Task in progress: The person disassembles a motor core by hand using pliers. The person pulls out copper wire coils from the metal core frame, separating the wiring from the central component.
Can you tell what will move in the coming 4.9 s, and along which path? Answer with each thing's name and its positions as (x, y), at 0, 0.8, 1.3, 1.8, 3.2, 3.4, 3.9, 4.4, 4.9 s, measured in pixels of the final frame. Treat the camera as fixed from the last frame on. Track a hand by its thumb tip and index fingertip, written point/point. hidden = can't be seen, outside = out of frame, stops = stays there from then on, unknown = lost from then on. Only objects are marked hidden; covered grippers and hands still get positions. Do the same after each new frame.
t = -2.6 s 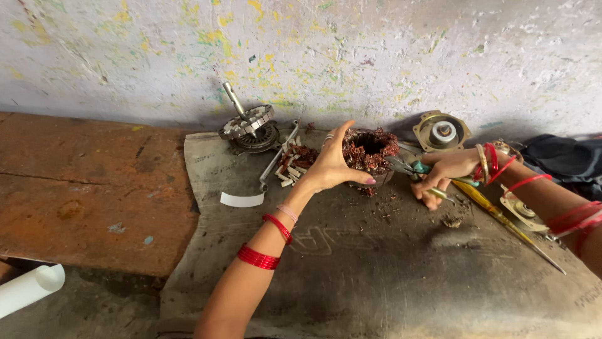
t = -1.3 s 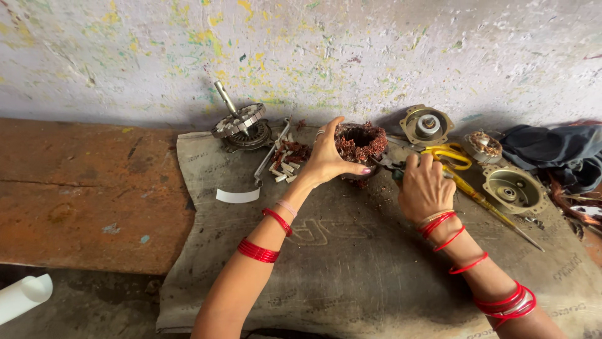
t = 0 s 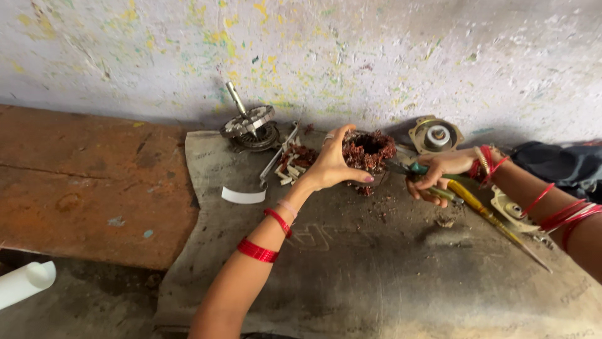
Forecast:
green-handled pliers: (419, 173) (417, 179) (413, 182) (405, 186) (421, 171) (421, 170) (417, 172) (420, 169) (423, 167)
right hand: (416, 189)/(418, 196) (427, 195)/(428, 184) (439, 191)/(438, 154) (424, 210)/(419, 169) (451, 192)/(421, 189) (433, 190)/(423, 192) (432, 190)/(427, 153) (444, 167)/(437, 161) (446, 178)/(442, 164)

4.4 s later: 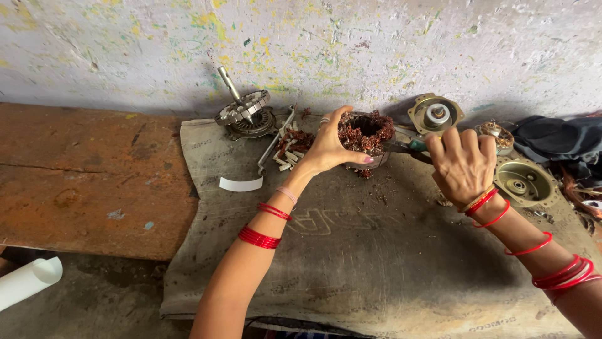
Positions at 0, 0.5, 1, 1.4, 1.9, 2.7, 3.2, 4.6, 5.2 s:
green-handled pliers: (417, 150) (420, 147) (387, 191) (395, 176) (403, 147) (412, 148) (412, 143) (430, 128) (433, 129)
motor core with copper coils: (365, 138) (367, 135) (365, 134) (364, 135) (369, 139) (373, 136) (374, 136) (377, 138) (378, 139)
left hand: (369, 162)/(352, 107) (372, 156)/(354, 107) (369, 152)/(352, 102) (363, 155)/(349, 98) (362, 134)/(365, 137) (380, 152)/(375, 146) (378, 142)/(371, 146) (366, 143)/(385, 144) (383, 146)/(384, 144)
right hand: (441, 146)/(434, 141) (443, 158)/(439, 144) (403, 200)/(369, 172) (415, 201)/(394, 164) (412, 158)/(412, 125) (417, 151)/(423, 129) (423, 144)/(429, 110) (438, 145)/(445, 101) (436, 142)/(448, 102)

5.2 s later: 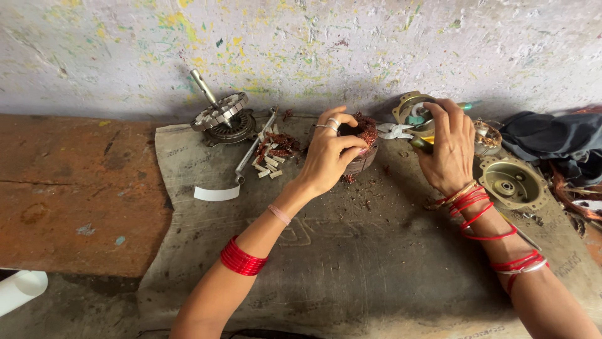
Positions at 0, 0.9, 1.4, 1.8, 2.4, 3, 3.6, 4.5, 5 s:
green-handled pliers: (414, 131) (400, 141) (407, 137) (409, 142) (406, 147) (411, 152) (392, 166) (378, 149) (409, 138)
left hand: (363, 151)/(363, 148) (354, 154)/(353, 136) (350, 149)/(353, 137) (356, 157)/(353, 137) (358, 174)/(353, 133) (355, 150)/(351, 132) (370, 176)/(367, 153) (358, 146)/(354, 153) (335, 128)/(334, 120)
right hand: (418, 145)/(428, 103) (416, 154)/(410, 109) (424, 146)/(417, 105) (428, 149)/(421, 122) (416, 159)/(414, 129) (405, 156)/(423, 147) (391, 171)/(394, 150) (399, 163)/(398, 120) (419, 145)/(419, 120)

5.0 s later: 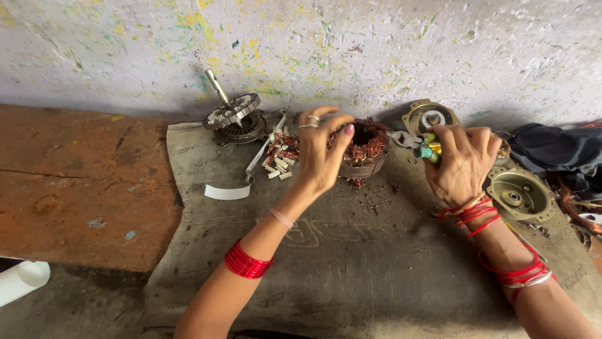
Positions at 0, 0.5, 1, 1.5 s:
green-handled pliers: (423, 146) (407, 160) stops
left hand: (352, 132)/(350, 124) (353, 173)/(352, 124) (352, 182)/(360, 132) (355, 185)/(359, 136)
right hand: (432, 153)/(434, 128) (428, 164)/(425, 129) stops

